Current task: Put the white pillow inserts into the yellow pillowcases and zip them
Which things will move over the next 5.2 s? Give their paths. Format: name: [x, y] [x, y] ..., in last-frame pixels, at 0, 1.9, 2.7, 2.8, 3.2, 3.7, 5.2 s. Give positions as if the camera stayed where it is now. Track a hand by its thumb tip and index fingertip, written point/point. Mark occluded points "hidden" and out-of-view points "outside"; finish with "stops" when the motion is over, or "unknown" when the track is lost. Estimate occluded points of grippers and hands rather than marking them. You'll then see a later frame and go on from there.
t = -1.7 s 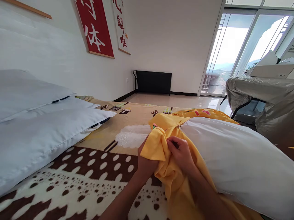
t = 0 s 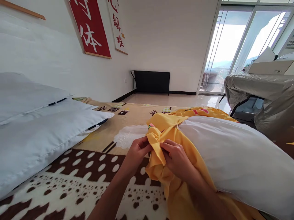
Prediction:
yellow pillowcase: [178, 165] [175, 162] [175, 162] [176, 162] [176, 163] [178, 164] [169, 160]
white pillow insert: [238, 161] [238, 161] [238, 161] [238, 161] [238, 161] [238, 161] [244, 161]
left hand: [157, 147]/[159, 140] [153, 139]/[155, 140] [157, 139]/[159, 139] [158, 139]/[159, 139] [161, 143]/[159, 141] [163, 148]/[160, 147] [137, 154]/[139, 145]
right hand: [161, 150]/[157, 156] [165, 140]/[166, 142] [164, 139]/[166, 143] [162, 141]/[165, 142] [163, 141]/[161, 141] [163, 141]/[164, 140] [185, 135]/[189, 130]

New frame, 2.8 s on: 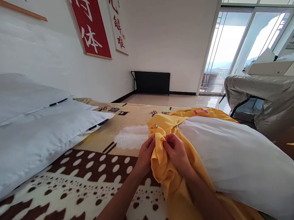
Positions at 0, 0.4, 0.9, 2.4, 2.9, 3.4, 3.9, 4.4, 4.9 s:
yellow pillowcase: [175, 163] [176, 163] [178, 164] [169, 160] [158, 180] [197, 175] [182, 179] [177, 173] [189, 170]
white pillow insert: [238, 161] [238, 161] [238, 161] [243, 161] [270, 188] [275, 174] [280, 185] stops
left hand: [158, 139]/[159, 139] [161, 144]/[159, 141] [163, 148]/[160, 148] [137, 154]/[139, 145] [118, 185]/[116, 190] [128, 137]/[123, 142] [130, 185]/[134, 178] [132, 183]/[141, 168] [140, 168]/[141, 162]
right hand: [162, 141]/[165, 142] [163, 142]/[161, 142] [163, 141]/[164, 140] [185, 136]/[189, 130] [180, 218]/[169, 205] [243, 171]/[233, 167] [185, 151]/[180, 146] [178, 165]/[175, 164] [137, 178]/[139, 179]

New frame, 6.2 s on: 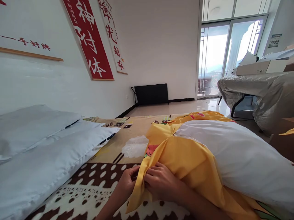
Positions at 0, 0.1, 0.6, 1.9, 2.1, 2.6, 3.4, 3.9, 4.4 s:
left hand: [146, 180]/[150, 173] [144, 179]/[146, 172] [145, 182]/[148, 171] [147, 175]/[147, 168] [147, 177]/[146, 164] [149, 174]/[148, 163] [149, 168]/[148, 161] [147, 169]/[146, 164] [152, 176]/[149, 164]
right hand: [144, 184]/[147, 184] [146, 184]/[147, 183] [149, 179]/[152, 179] [148, 173]/[148, 176] [148, 171]/[150, 172] [147, 169]/[151, 170] [152, 160]/[155, 164] [150, 167]/[147, 169] [152, 162]/[153, 166]

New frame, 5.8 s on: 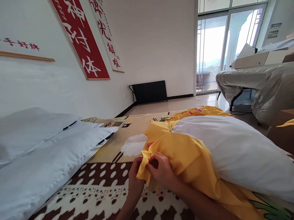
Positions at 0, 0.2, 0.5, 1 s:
left hand: [148, 165]/[146, 161] [147, 168]/[145, 161] [147, 163]/[144, 160] [149, 174]/[146, 165]

